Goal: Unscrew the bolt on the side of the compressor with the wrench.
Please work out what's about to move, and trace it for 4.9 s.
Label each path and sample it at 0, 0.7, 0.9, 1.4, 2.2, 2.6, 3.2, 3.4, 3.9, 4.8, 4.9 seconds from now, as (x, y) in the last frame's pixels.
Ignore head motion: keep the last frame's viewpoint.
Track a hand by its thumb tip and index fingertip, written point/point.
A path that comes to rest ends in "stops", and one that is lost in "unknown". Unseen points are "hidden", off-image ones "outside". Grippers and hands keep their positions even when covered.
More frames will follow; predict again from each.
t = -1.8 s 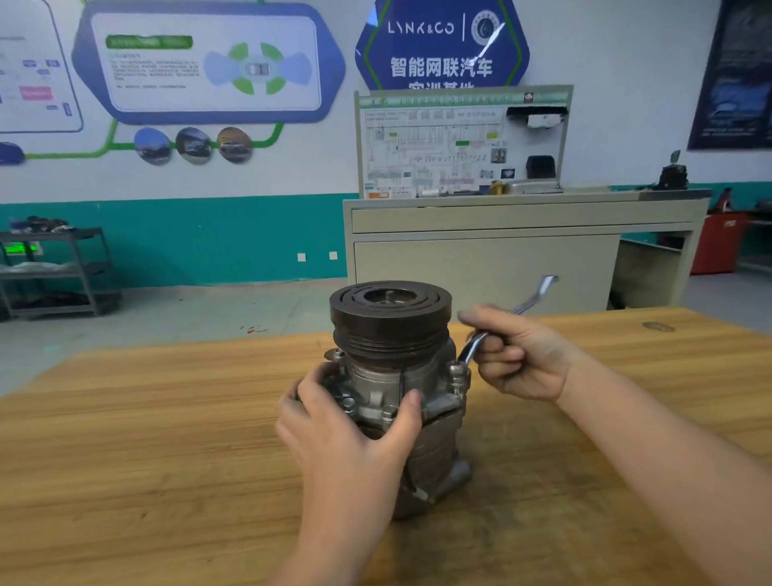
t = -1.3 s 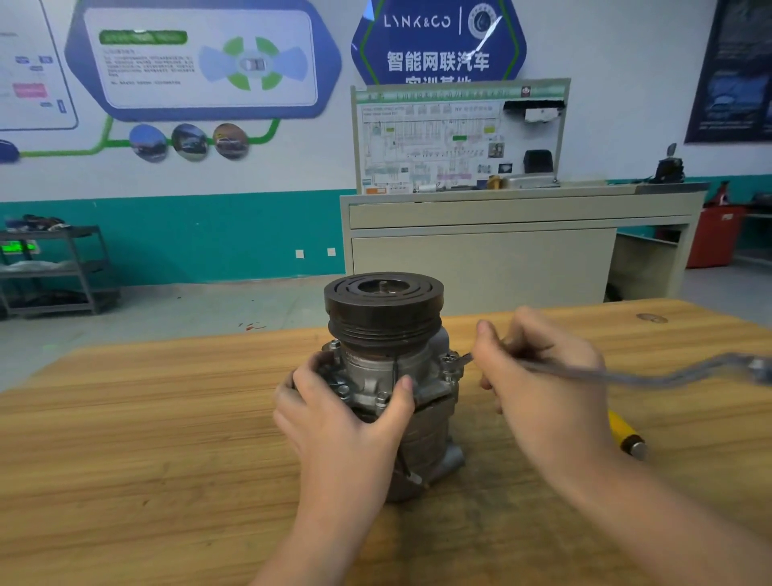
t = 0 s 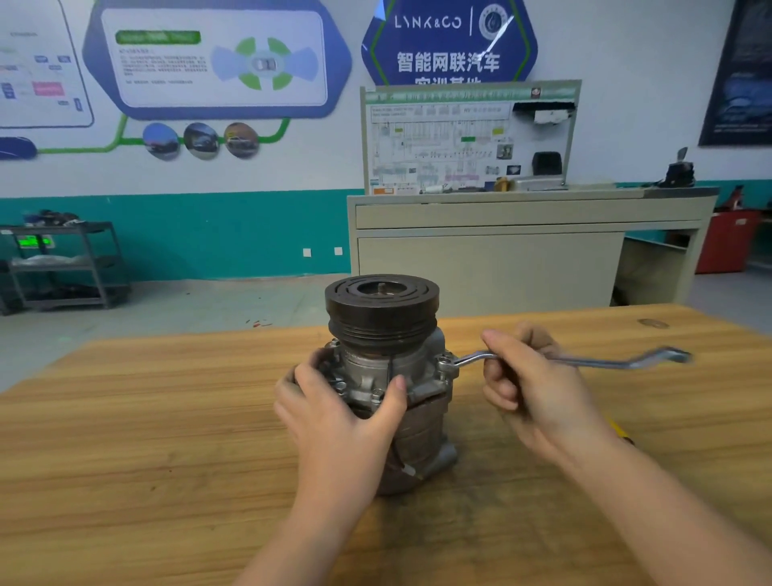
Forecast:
silver offset ring wrench: (561, 360) (526, 392) (533, 395) (527, 418) (581, 352) (570, 378) (498, 326) (523, 306) (531, 403) (546, 381) (538, 398)
steel bolt: (445, 365) (439, 368) (437, 369) (433, 371) (288, 459) (191, 517) stops
steel bolt: hidden hidden hidden hidden (450, 356) (450, 356) (440, 364) (428, 370) (428, 368) (424, 366) (427, 362)
left hand: (406, 380)/(328, 348) (398, 382)/(324, 348) (399, 384)/(324, 347) (446, 383)/(419, 356) (184, 467)/(167, 479) (293, 325)/(267, 329) (382, 375)/(311, 314) (360, 375)/(309, 313) (354, 369)/(314, 325) stops
right hand: (482, 331)/(519, 357) (428, 378)/(460, 357) (430, 374)/(459, 351) (438, 378)/(478, 348) (478, 325)/(488, 339) (465, 330)/(461, 344) (455, 322)/(459, 332) (479, 292)/(478, 293) (454, 335)/(469, 331) (459, 328)/(480, 318) (460, 331)/(482, 325)

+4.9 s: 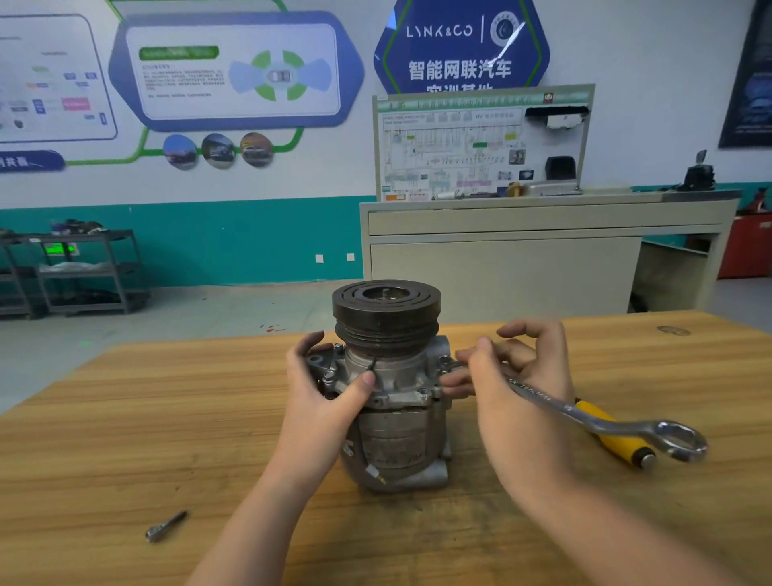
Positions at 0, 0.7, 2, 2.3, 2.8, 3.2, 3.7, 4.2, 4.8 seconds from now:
silver offset ring wrench: (555, 405) (545, 384) (531, 405) (539, 329) (544, 339) (573, 375) (557, 319) (540, 335) (520, 364)
left hand: (375, 378)/(329, 328) (373, 369)/(330, 330) (377, 376)/(333, 332) (378, 376)/(332, 331) (379, 372)/(331, 331) (379, 372)/(333, 332) (379, 373)/(333, 329) (350, 356)/(333, 330) (321, 351)/(332, 342)
right hand: (476, 337)/(498, 332) (487, 315)/(508, 326) (450, 337)/(459, 356) (479, 311)/(483, 319) (492, 330)/(481, 333) (536, 341)/(527, 346) (523, 313)/(504, 319) (523, 322)/(516, 325) (470, 350)/(459, 350)

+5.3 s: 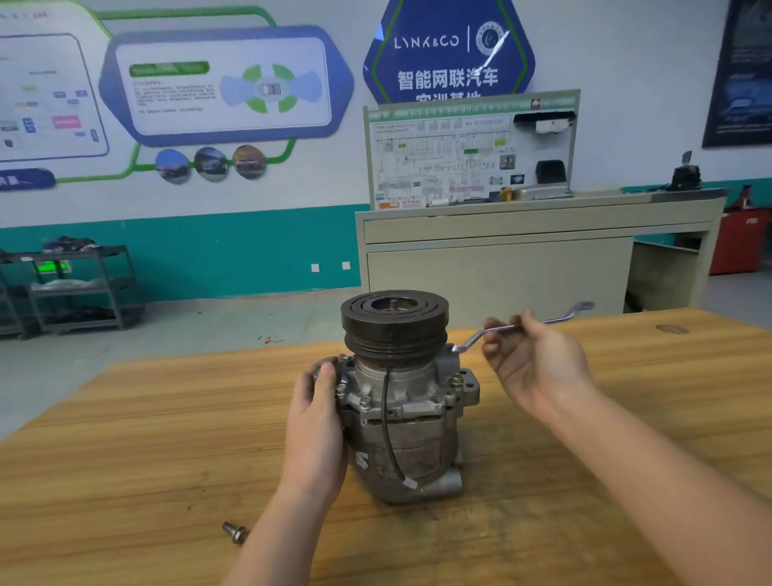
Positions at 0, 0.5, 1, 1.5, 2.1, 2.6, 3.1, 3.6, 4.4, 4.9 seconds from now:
silver offset ring wrench: (525, 325) (551, 353) (520, 322) (564, 347) (522, 324) (566, 334) (469, 406) (444, 442) (574, 323) (581, 373)
left hand: (332, 364)/(348, 357) (317, 367)/(353, 357) (336, 368)/(348, 359) (346, 367)/(347, 361) (337, 377)/(349, 360) (326, 374)/(347, 357) (335, 378)/(350, 359) stops
right hand: (523, 312)/(511, 321) (505, 341)/(483, 351) (523, 309)/(511, 320) (519, 329)/(500, 342) (519, 311)/(511, 322) (519, 321)/(505, 333) (429, 382)/(439, 381) (440, 389)/(431, 389) (545, 305)/(530, 319) (547, 342)/(519, 357)

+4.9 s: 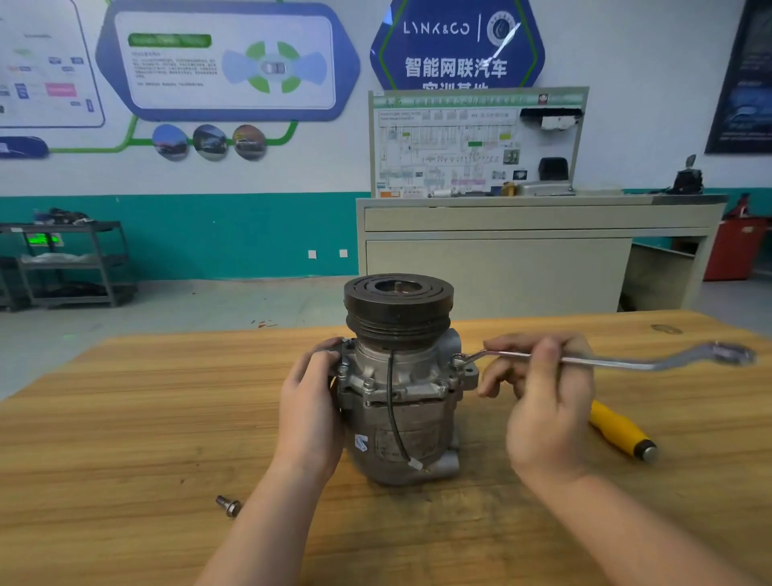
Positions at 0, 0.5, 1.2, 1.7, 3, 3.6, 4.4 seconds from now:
silver offset ring wrench: (585, 361) (575, 303) (588, 303) (516, 360) (518, 375) (531, 379) (579, 364)
steel bolt: (458, 364) (458, 361) (458, 363) hidden (451, 362) (452, 356) (468, 345)
left hand: (335, 358)/(347, 339) (334, 358)/(350, 339) (335, 359)/(349, 340) (334, 358)/(350, 340) (333, 357)/(351, 341) (333, 358)/(351, 341) (347, 331)/(339, 327)
right hand: (552, 329)/(523, 343) (534, 286)/(526, 304) (546, 290)/(543, 293) (443, 356)/(467, 370) (452, 360)/(449, 357) (452, 354)/(452, 352) (478, 326)/(479, 332)

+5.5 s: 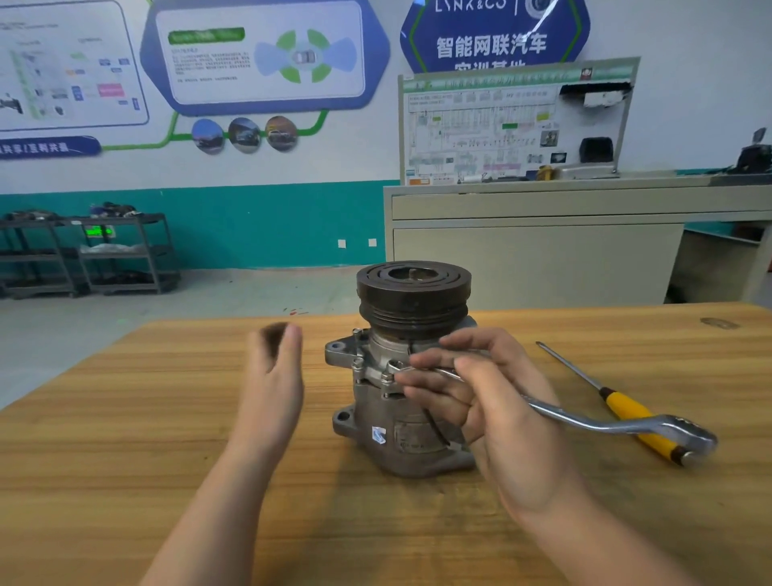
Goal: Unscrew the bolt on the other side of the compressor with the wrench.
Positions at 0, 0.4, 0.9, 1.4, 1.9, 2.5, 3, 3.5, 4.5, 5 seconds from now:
silver offset ring wrench: (537, 406) (597, 422) (676, 407) (671, 398) (543, 324) (641, 407) (552, 314) (652, 309) (534, 339) (666, 336)
metal compressor with pulley: (413, 369) (427, 377) (439, 390) (439, 394) (438, 385) (436, 391) stops
steel bolt: (315, 409) (250, 437) stops
steel bolt: (386, 378) (386, 378) (516, 364) (510, 366) (498, 352) (515, 359) (504, 361) (509, 357) (504, 356) (513, 360)
left hand: (297, 325)/(296, 326) (380, 362)/(379, 339) (377, 314)/(406, 315) (464, 434)/(403, 311) (441, 424)/(388, 309) (353, 346)/(385, 327) (377, 348)/(389, 330) (370, 349)/(390, 330) (375, 341)/(391, 333) (376, 344)/(392, 334)
right hand: (450, 355)/(439, 350) (501, 363)/(503, 335) (584, 361)/(616, 330) (589, 363)/(591, 341) (506, 310)/(514, 320) (550, 328)/(542, 371) (527, 274)/(532, 303) (606, 304)/(597, 306) (532, 327)/(530, 331) (620, 311)/(602, 314)

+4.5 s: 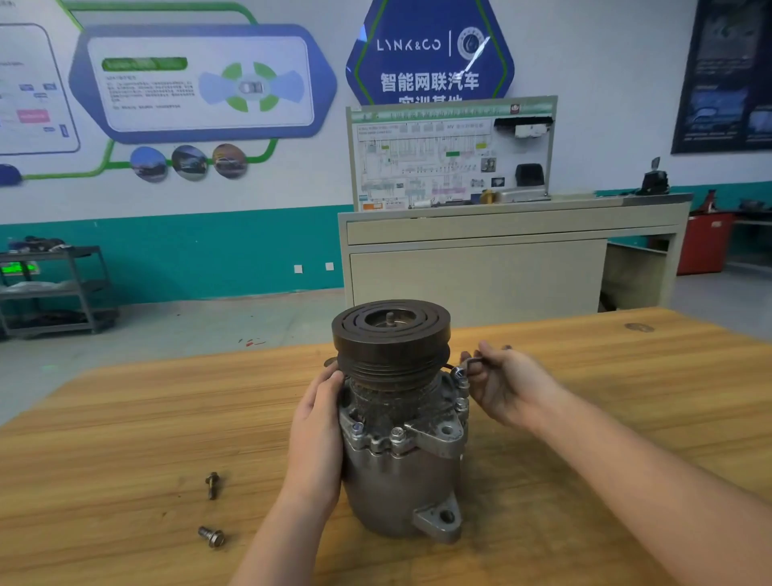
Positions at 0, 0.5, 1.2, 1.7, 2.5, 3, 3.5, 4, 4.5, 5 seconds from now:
silver offset ring wrench: (485, 358) (583, 353) (596, 375) (529, 319) (510, 338) (586, 346) (589, 410) (542, 327) (548, 440) (502, 328)
right hand: (483, 346)/(481, 350) (547, 334)/(533, 337) (571, 346)/(550, 353) (526, 305)/(520, 314) (498, 339)/(502, 329) (539, 333)/(537, 338) (535, 364)/(519, 376) (532, 310)/(522, 325) (486, 394)/(477, 395) (494, 318)/(493, 327)

